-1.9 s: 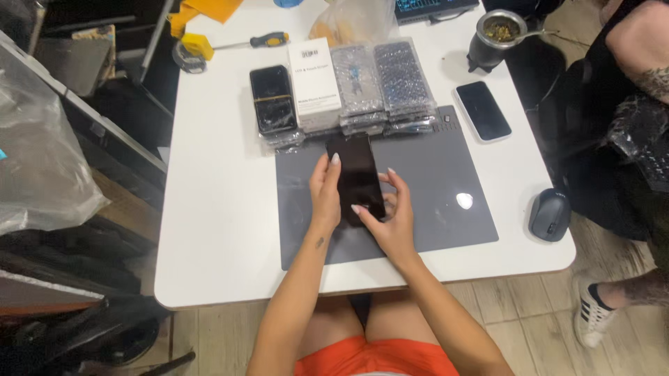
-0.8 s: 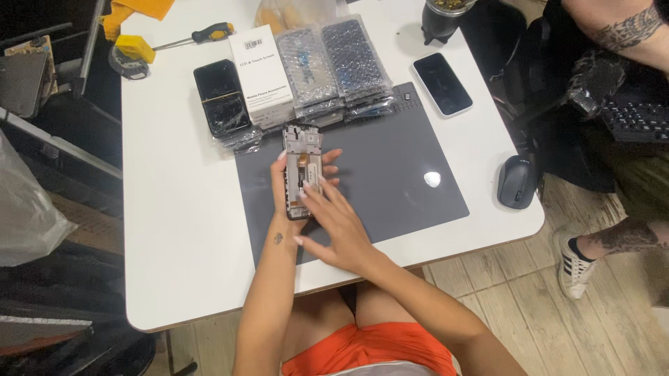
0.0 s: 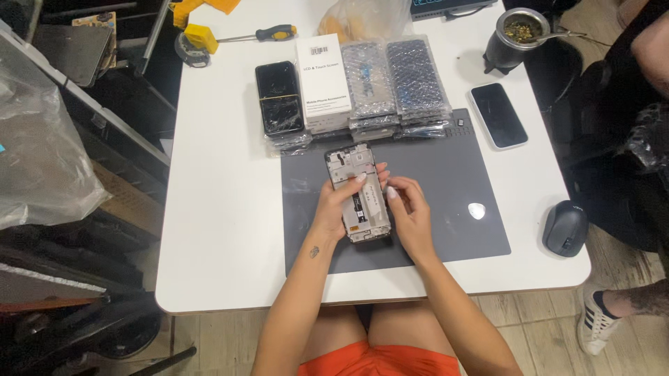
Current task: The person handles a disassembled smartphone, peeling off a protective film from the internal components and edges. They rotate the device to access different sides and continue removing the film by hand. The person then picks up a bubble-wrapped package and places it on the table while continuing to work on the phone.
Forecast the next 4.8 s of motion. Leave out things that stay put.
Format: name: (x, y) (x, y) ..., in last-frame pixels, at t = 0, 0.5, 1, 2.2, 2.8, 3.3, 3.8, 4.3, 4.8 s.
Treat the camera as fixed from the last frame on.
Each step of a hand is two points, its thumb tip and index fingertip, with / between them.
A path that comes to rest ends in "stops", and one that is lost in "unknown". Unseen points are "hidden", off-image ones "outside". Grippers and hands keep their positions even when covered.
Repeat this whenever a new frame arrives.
smartphone screen and frame assembly: (359, 193) (358, 195) (359, 193) (364, 198) (362, 198) (364, 201) (374, 205) (376, 211) (368, 204)
thin metal pry pick: (477, 211) (477, 211) (472, 205) (478, 204) (478, 208) (480, 205) (467, 197) (448, 186) (417, 168)
left hand: (372, 175)/(374, 164) (368, 179)/(372, 167) (364, 179)/(367, 166) (372, 177)/(379, 167) (368, 177)/(379, 170) (366, 178)/(376, 173) (376, 176)/(380, 185) (377, 175)/(390, 182) (376, 170)/(389, 184)
right hand: (391, 191)/(388, 182) (456, 201)/(464, 191) (466, 207)/(486, 204) (478, 195)/(481, 218) (489, 191)/(483, 212) (485, 192)/(482, 210) (419, 160)/(413, 185) (412, 157)/(405, 186) (430, 141)/(411, 171)

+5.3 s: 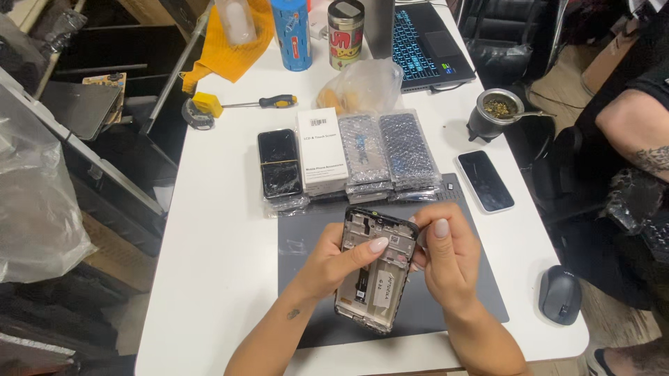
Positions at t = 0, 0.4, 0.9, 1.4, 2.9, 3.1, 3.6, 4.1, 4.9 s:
smartphone screen and frame assembly: (375, 269) (378, 257) (385, 261) (389, 263) (386, 258) (388, 250) (384, 251) (382, 256) (380, 249)
thin metal pry pick: (422, 236) (424, 231) (427, 240) (421, 243) hidden hidden hidden hidden (433, 226)
left hand: (390, 243)/(395, 254) (392, 244)/(390, 252) (399, 257)/(401, 250) (403, 268)/(408, 253) (396, 258)/(394, 248) (387, 258)/(395, 235) (388, 249)/(393, 241) (391, 258)/(389, 250) (391, 254)/(395, 239)
right hand: (444, 223)/(412, 227) (439, 224)/(421, 227) (444, 238)/(423, 229) (433, 241)/(415, 244) (408, 250)/(392, 242) (430, 231)/(411, 227) (417, 233)/(399, 232) (407, 241)/(390, 241) (442, 226)/(436, 223)

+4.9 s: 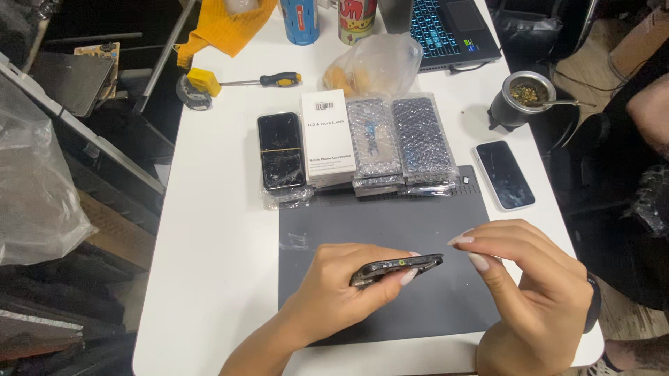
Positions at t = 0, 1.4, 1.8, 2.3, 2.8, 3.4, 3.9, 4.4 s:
smartphone screen and frame assembly: (395, 270) (404, 322) (405, 325) (401, 292) (397, 283) (406, 254) (347, 234) (335, 238)
thin metal pry pick: (460, 248) (463, 298) (451, 293) (437, 288) hidden hidden hidden hidden
left hand: (408, 277)/(413, 260) (422, 311)/(418, 317) (422, 320)/(407, 333) (412, 297)/(404, 301) (417, 333)/(403, 273) (361, 257)/(360, 252) (316, 214)/(310, 175) (348, 234)/(351, 217)
right hand: (471, 249)/(463, 244) (470, 295)/(469, 323) (468, 302)/(471, 323) (415, 288)/(433, 287) (426, 268)/(454, 266) (485, 256)/(522, 266) (418, 278)/(445, 289) (394, 311)/(417, 327)

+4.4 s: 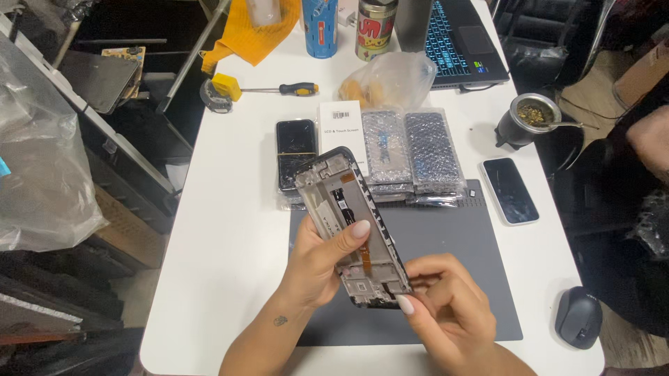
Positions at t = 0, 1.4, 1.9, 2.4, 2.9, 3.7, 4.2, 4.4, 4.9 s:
smartphone screen and frame assembly: (353, 229) (369, 251) (368, 251) (372, 254) (378, 262) (387, 271) (396, 272) (402, 275) (407, 281)
thin metal pry pick: hidden (409, 302) (416, 297) (421, 285) (424, 294) (420, 297) hidden hidden hidden
left hand: (365, 225)/(367, 212) (385, 248)/(380, 236) (384, 247)/(381, 233) (392, 254)/(386, 229) (396, 260)/(390, 242) (398, 274)/(399, 260) (412, 283)/(401, 279) (420, 290)/(421, 271) (419, 297)/(418, 275)
right hand: (406, 299)/(427, 315) (421, 293)/(420, 313) (428, 280)/(432, 305) (438, 277)/(431, 296) (438, 284)/(436, 309) (437, 279)/(422, 302) (449, 274)/(434, 289) (460, 272)/(446, 290) (474, 264)/(451, 269)

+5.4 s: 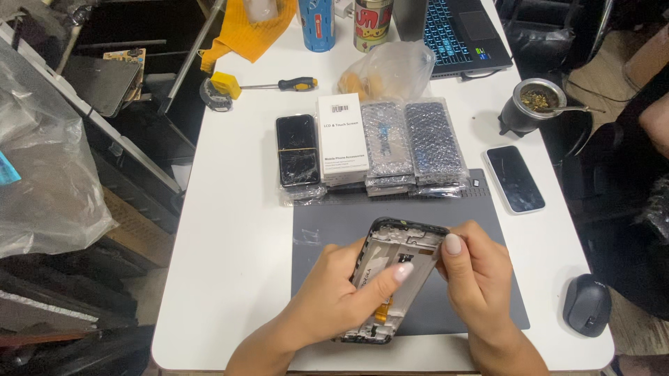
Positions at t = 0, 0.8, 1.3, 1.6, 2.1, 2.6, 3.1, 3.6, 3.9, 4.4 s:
smartphone screen and frame assembly: (392, 278) (396, 267) (405, 266) (399, 259) (403, 267) (406, 265) (411, 294) (409, 295) (409, 279) (411, 263)
thin metal pry pick: hidden (418, 260) (424, 263) (416, 254) (426, 253) (424, 258) (477, 246) (462, 258) (466, 271) (433, 260)
left hand: (403, 269)/(384, 279) (396, 276)/(384, 284) (398, 282)/(402, 267) (398, 274)/(392, 269) (401, 276)/(400, 270) (406, 275)/(399, 277) (416, 285)/(403, 295) (414, 291)/(409, 294) (404, 284)/(400, 286) (399, 278)/(402, 257)
right hand: (450, 239)/(447, 262) (419, 253)/(430, 252) (424, 258)/(434, 255) (428, 258)/(422, 245) (430, 251)/(438, 244) (436, 255)/(431, 254) (491, 237)/(479, 250) (464, 257)/(469, 256) (453, 265)/(473, 263) (448, 247)/(441, 290)

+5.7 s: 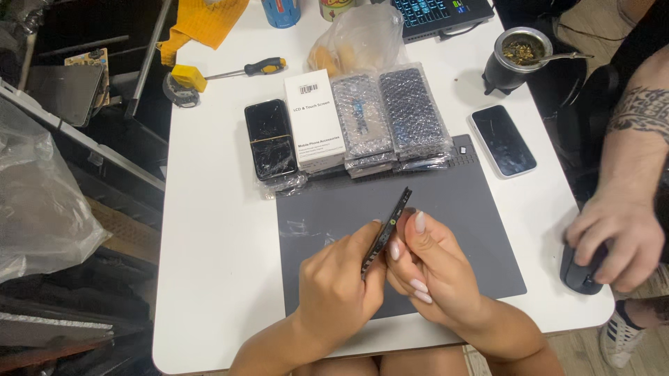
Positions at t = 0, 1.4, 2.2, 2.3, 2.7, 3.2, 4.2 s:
smartphone screen and frame assembly: (385, 234) (381, 240) (387, 304) (388, 312) (385, 311) (376, 299) (369, 280)
thin metal pry pick: (407, 226) (421, 226) (440, 296) (457, 302) (449, 307) (432, 292) (413, 264)
left hand: (371, 249)/(376, 227) (376, 250)/(381, 237) (394, 311)/(375, 314) (394, 323)/(370, 326) (389, 328)/(348, 306) (386, 308)/(343, 310) (381, 277)/(335, 286)
right hand: (416, 218)/(397, 256) (415, 224)/(414, 223) (445, 291)/(444, 308) (446, 308)/(442, 315) (432, 306)/(445, 323) (423, 292)/(433, 315) (420, 263)/(420, 282)

